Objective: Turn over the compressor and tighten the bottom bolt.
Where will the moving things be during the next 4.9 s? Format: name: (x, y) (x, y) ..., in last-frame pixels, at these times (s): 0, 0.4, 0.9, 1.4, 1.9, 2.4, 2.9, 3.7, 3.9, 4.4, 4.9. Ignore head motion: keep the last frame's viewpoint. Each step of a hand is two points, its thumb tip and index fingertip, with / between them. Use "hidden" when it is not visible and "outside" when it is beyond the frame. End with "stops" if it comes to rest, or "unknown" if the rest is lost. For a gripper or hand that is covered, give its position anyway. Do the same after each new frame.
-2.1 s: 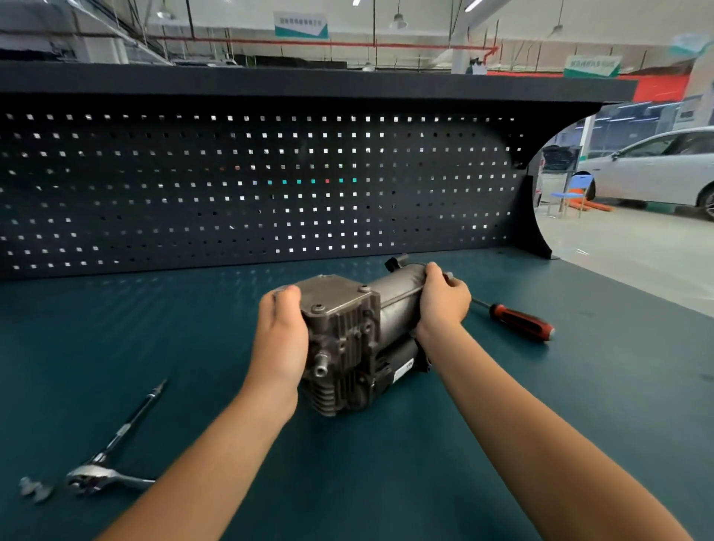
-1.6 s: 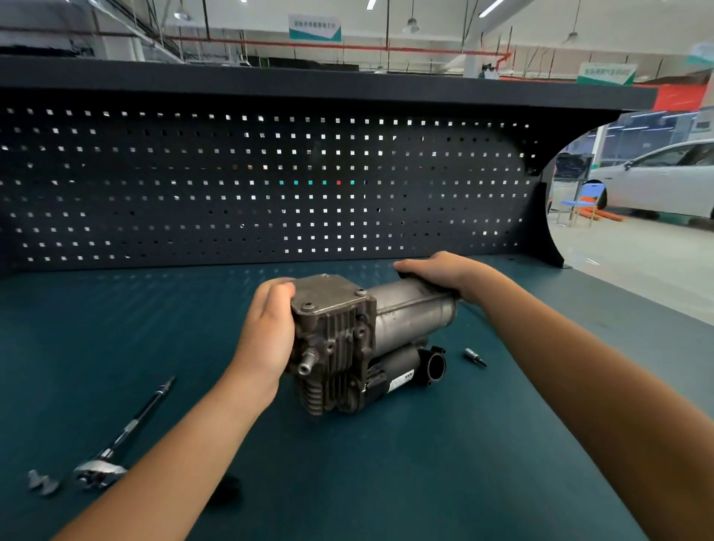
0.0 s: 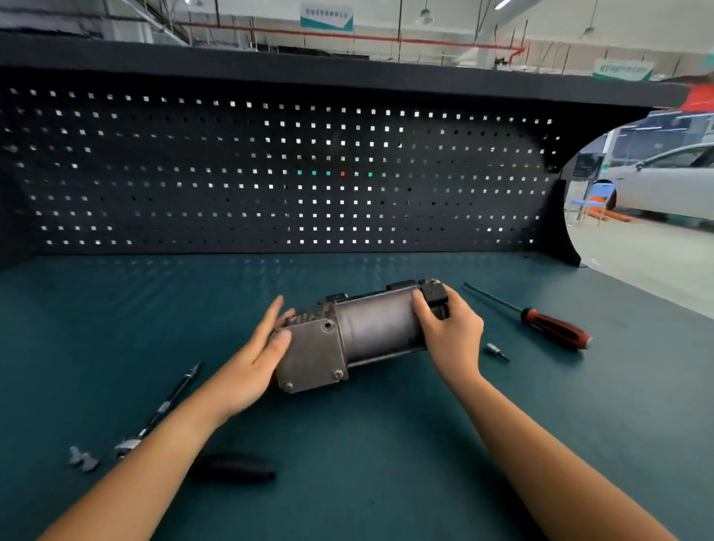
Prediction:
ratchet wrench with extension: (192, 464) (192, 464) (192, 464) (192, 464) (192, 464) (192, 464) (192, 464) (192, 464) (192, 464) (226, 473) (143, 369)
small silver bolt: (76, 455) (76, 455) (76, 455) (75, 456) (255, 350) (280, 357) (284, 347) stops
left hand: (289, 324)/(285, 288) (298, 333)/(291, 302) (86, 362)/(98, 356) (72, 446)/(95, 442) (253, 340)/(271, 343) (279, 357)/(274, 356) (281, 348)/(287, 348) (284, 340)/(288, 342) (283, 339)/(275, 351) (250, 486)/(254, 437) (106, 277)/(139, 289)
right hand: (415, 294)/(423, 286) (421, 314)/(436, 295) (418, 316)/(446, 290) (411, 332)/(426, 302) (255, 351)/(246, 358) (281, 358)/(278, 356) (287, 346)/(285, 345) (294, 343)/(288, 348) (290, 345)/(286, 350) (308, 359)/(298, 369) (271, 380)/(265, 399)

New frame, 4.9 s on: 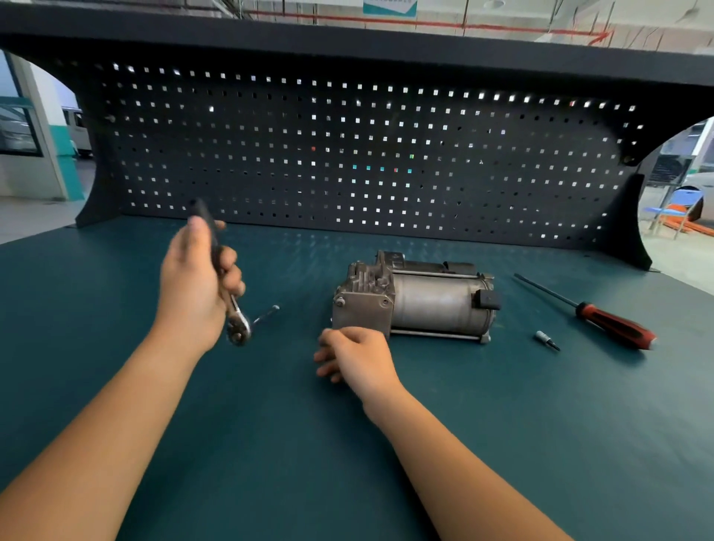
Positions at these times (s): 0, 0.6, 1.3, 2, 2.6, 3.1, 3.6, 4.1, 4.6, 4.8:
ratchet wrench with extension: (226, 292) (253, 344) (286, 383) (273, 378) (435, 385) (266, 395) (274, 398) (369, 385) (261, 366) (261, 407)
left hand: (196, 218)/(222, 231) (275, 275)/(246, 326) (291, 340)/(269, 381) (191, 282)/(229, 340) (455, 371)/(422, 362) (207, 306)/(246, 333) (328, 395)/(330, 359) (368, 368)/(358, 322) (299, 350)/(327, 351) (276, 354)/(298, 357)
right hand: (322, 332)/(317, 346) (308, 327)/(299, 329) (333, 317)/(319, 316) (331, 306)/(321, 317) unknown

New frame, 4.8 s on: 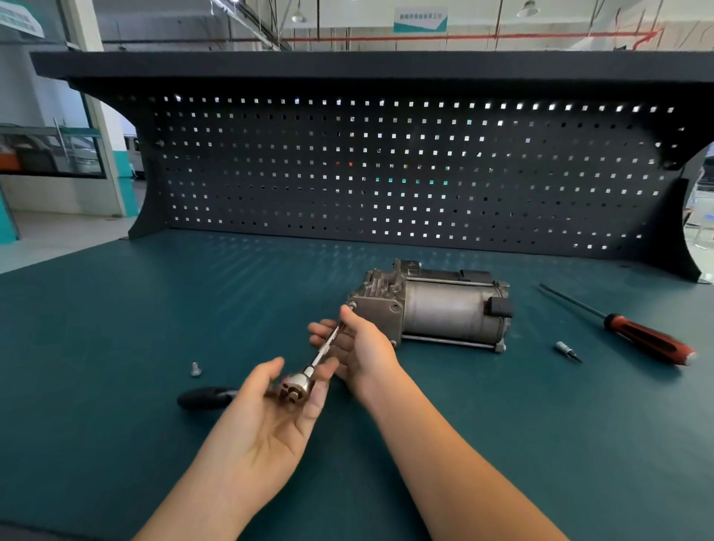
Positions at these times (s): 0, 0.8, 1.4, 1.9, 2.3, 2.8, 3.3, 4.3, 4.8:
ratchet wrench with extension: (266, 394) (381, 403) (248, 370) (268, 346) (378, 409) (238, 363) (299, 346) (245, 353) (298, 343)
left hand: (287, 352)/(309, 356) (342, 388)/(368, 325) (319, 360)/(342, 363) (328, 354)/(323, 333) (332, 388)/(361, 310) (305, 338)/(328, 341) (347, 356)/(364, 335) (308, 329)/(325, 335) (354, 354)/(347, 317)
right hand: (335, 309)/(319, 326) (332, 312)/(333, 337) (337, 311)/(324, 324) (339, 310)/(324, 325) (334, 310)/(337, 336) (338, 311)/(329, 325) (343, 314)/(330, 328) (337, 310)/(324, 325) (344, 313)/(324, 326)

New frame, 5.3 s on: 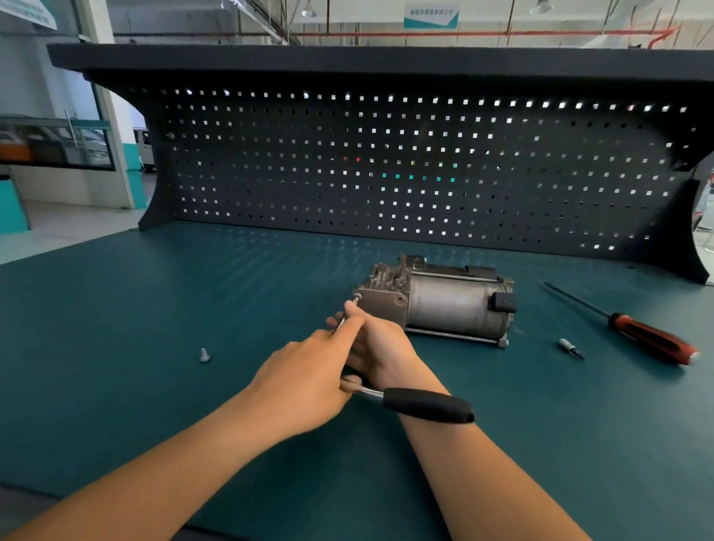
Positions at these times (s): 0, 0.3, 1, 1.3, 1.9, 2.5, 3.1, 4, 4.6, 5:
ratchet wrench with extension: (370, 393) (263, 330) (368, 403) (368, 398) (248, 363) (347, 371) (246, 336) (363, 398) (248, 363) (263, 337)
left hand: (358, 363)/(368, 299) (323, 309)/(342, 318) (348, 370)/(346, 303) (359, 366)/(349, 299) (312, 331)/(327, 339) (347, 357)/(345, 296) (318, 309)/(339, 321) (336, 360)/(339, 299) (291, 314)/(345, 327) (350, 333)/(352, 331)

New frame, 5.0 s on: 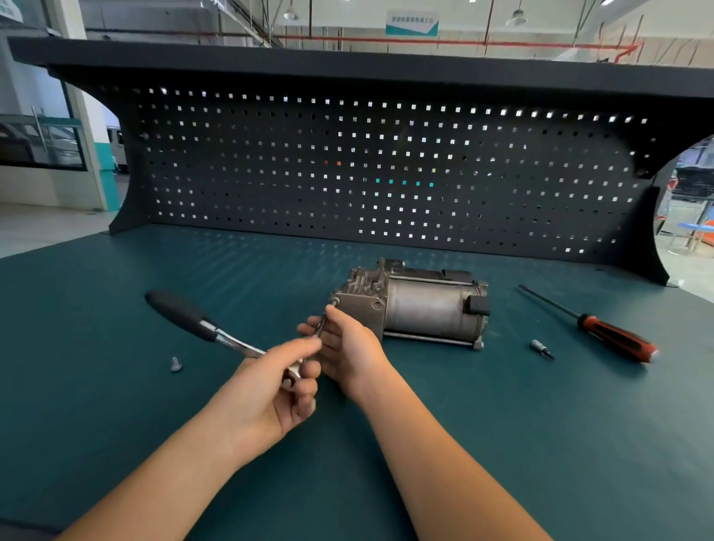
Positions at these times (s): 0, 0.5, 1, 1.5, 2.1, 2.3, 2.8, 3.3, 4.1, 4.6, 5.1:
ratchet wrench with extension: (236, 345) (313, 379) (320, 386) (224, 381) (277, 351) (314, 362) (336, 400) (218, 372) (331, 395) (269, 355) (248, 362)
left hand: (325, 339)/(328, 338) (317, 372)/(314, 357) (332, 365)/(323, 317) (281, 329)/(306, 332) (309, 369)/(337, 345) (311, 367)/(321, 366) (332, 369)/(325, 311) (283, 329)/(321, 346) (295, 360)/(301, 331) (322, 337)/(336, 360) (334, 335)/(347, 333)

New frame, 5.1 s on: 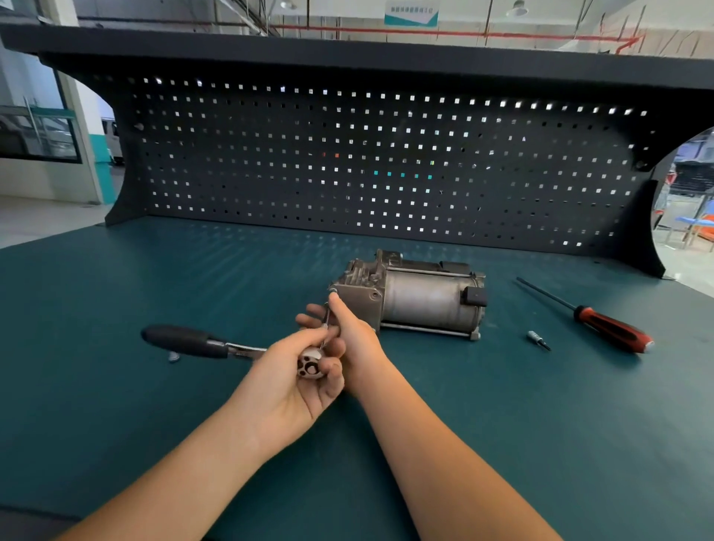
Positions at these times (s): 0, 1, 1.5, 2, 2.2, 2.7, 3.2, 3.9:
ratchet wrench with extension: (245, 351) (288, 350) (233, 345) (267, 340) (279, 327) (216, 349) (249, 345) (37, 278)
left hand: (331, 324)/(345, 323) (323, 353)/(340, 314) (317, 341)/(330, 326) (316, 357)/(354, 321) (315, 353)/(359, 325) (300, 337)/(311, 317) (331, 349)/(332, 295) (114, 263)/(147, 235)
right hand: (324, 296)/(304, 315) (320, 305)/(308, 313) (324, 300)/(307, 313) (329, 303)/(309, 310) (329, 305)/(309, 313) (317, 299)/(301, 313) (317, 302)/(302, 310) (238, 342)/(239, 337)

